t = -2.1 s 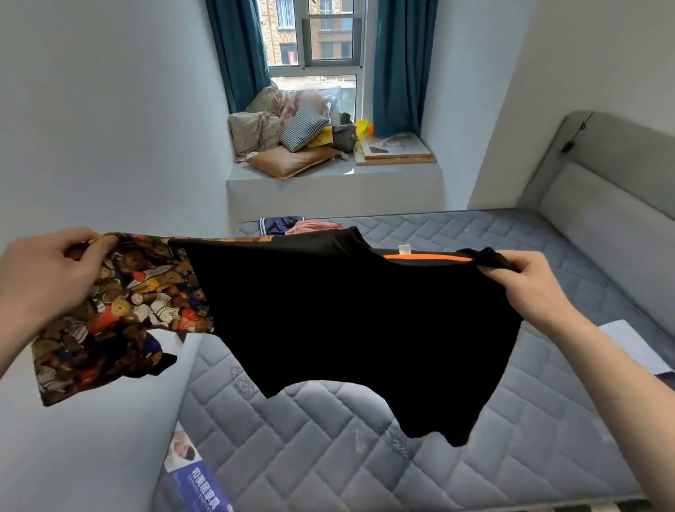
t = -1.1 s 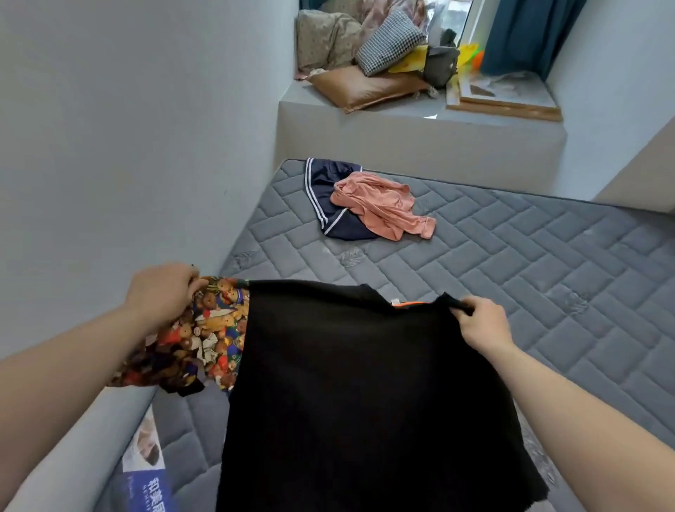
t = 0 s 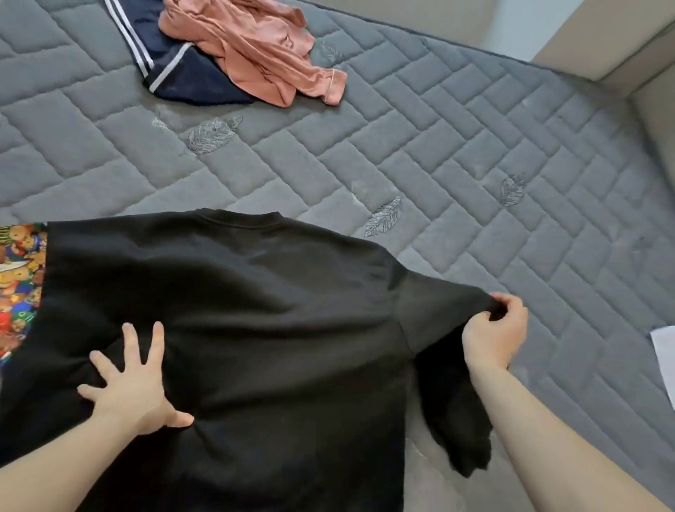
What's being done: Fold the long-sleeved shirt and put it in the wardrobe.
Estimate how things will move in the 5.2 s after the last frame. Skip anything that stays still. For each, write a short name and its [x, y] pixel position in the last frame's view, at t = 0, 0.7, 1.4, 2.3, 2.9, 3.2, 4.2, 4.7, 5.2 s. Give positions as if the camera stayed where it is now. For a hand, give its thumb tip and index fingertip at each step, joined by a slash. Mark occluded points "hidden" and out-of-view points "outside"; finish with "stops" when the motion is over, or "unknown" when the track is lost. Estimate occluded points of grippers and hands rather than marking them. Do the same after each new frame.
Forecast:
black long-sleeved shirt with teddy bear print: [237, 364] [218, 355] [228, 349] [222, 371] [182, 365] [157, 369] [227, 398] [237, 422] [273, 413]
left hand: [202, 420]/[153, 320] [199, 422]/[144, 319] [199, 422]/[151, 318] [153, 412]/[125, 334] outside outside outside outside/[117, 493] [192, 490]/[189, 472]
right hand: [487, 313]/[486, 295] [411, 356]/[425, 319] [433, 303]/[449, 273] [234, 370]/[258, 318] [147, 408]/[201, 342] [153, 400]/[202, 342] [171, 397]/[209, 347] [228, 439]/[236, 402] [319, 432]/[331, 401]

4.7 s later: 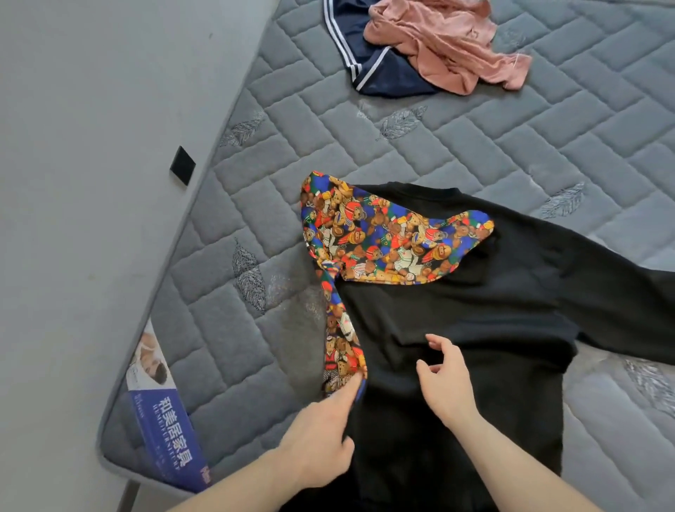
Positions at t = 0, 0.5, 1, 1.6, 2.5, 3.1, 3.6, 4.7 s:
black long-sleeved shirt with teddy bear print: [443, 343] [463, 348] [468, 338] [467, 323] [465, 327] [461, 346] [476, 339] [432, 328]
left hand: [345, 434]/[358, 368] [403, 384]/[393, 375] [414, 277]/[406, 245] [425, 283]/[419, 267] [412, 316]/[417, 268] [385, 386]/[414, 342] [448, 316]/[421, 264] [375, 354]/[389, 346]
right hand: [419, 362]/[425, 336] [496, 378]/[508, 356] [645, 344]/[670, 365] outside [546, 327]/[562, 298] [526, 370]/[552, 363] [603, 307]/[607, 316] [383, 267]/[392, 233]

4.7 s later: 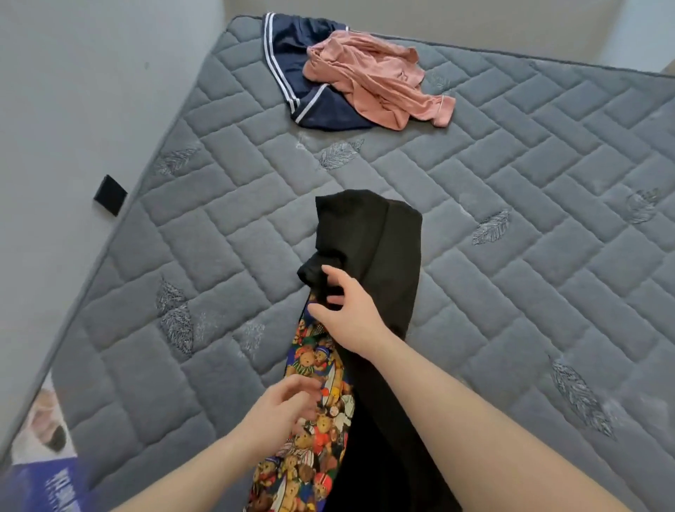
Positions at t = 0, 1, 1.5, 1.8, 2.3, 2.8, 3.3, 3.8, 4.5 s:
black long-sleeved shirt with teddy bear print: [364, 364] [342, 376] [338, 381] [343, 362] [352, 319] [347, 329] [325, 491] [324, 487] outside
left hand: [307, 396]/[322, 387] [259, 452]/[264, 447] [277, 401]/[270, 408] [314, 326]/[289, 304] [350, 263]/[312, 245] [319, 267]/[320, 259] [248, 509]/[284, 475] outside/[303, 489] outside/[349, 476]
right hand: [311, 301]/[321, 265] outside/[275, 473] outside/[284, 485] [393, 311]/[419, 303] [386, 263]/[401, 255] [401, 284]/[405, 253] outside outside outside

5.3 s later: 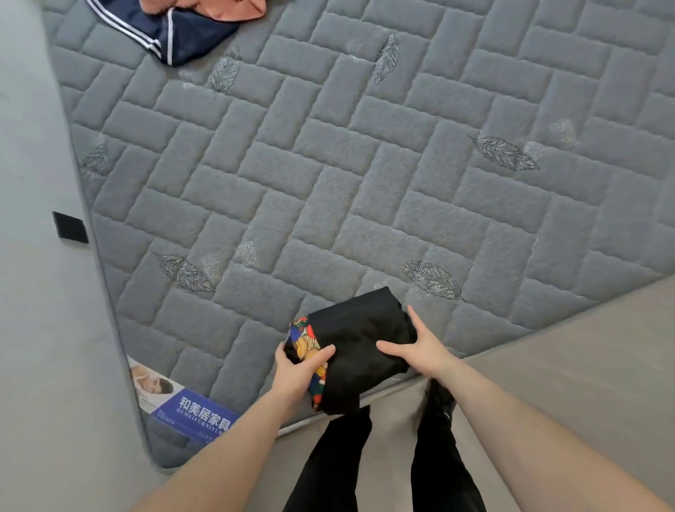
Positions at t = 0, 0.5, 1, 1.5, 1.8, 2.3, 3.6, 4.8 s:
black long-sleeved shirt with teddy bear print: [353, 346] [449, 342] hidden hidden hidden hidden hidden hidden
left hand: [333, 347]/[286, 341] [408, 356]/[374, 307] unknown
right hand: [375, 346]/[406, 309] [511, 370]/[495, 327] unknown

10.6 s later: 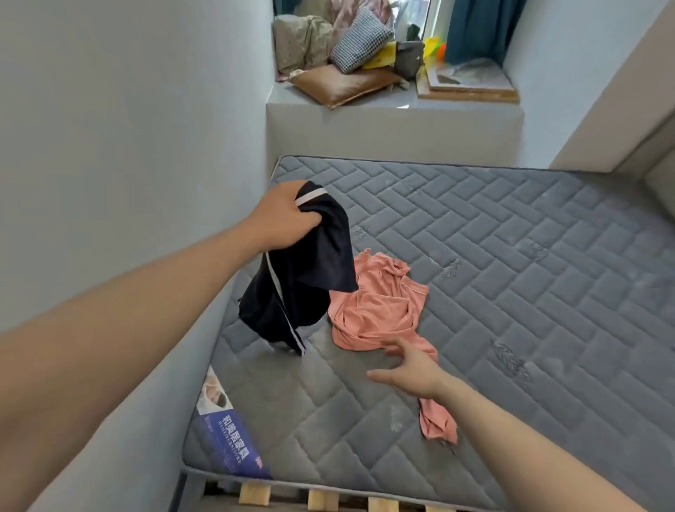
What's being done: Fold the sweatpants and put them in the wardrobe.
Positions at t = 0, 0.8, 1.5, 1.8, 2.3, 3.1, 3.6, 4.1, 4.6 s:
navy sweatpants with white stripes: [301, 269] [350, 314] [294, 287] [283, 284] [347, 243] [379, 348] [351, 344] [369, 338] [370, 330]
left hand: [314, 215]/[317, 212] [352, 216]/[376, 178] [259, 296]/[260, 280] [299, 217]/[305, 220] [340, 23]/[341, 66] [300, 279]/[311, 299] [388, 225]/[398, 214] [379, 344]/[376, 270] [308, 232]/[312, 239]
right hand: [364, 378]/[381, 342] [412, 336]/[442, 293] [457, 228]/[448, 217] [476, 230]/[513, 215] [314, 324]/[307, 330] [424, 270]/[449, 265] [301, 384]/[335, 331] [417, 244]/[405, 252] [455, 285]/[450, 296]

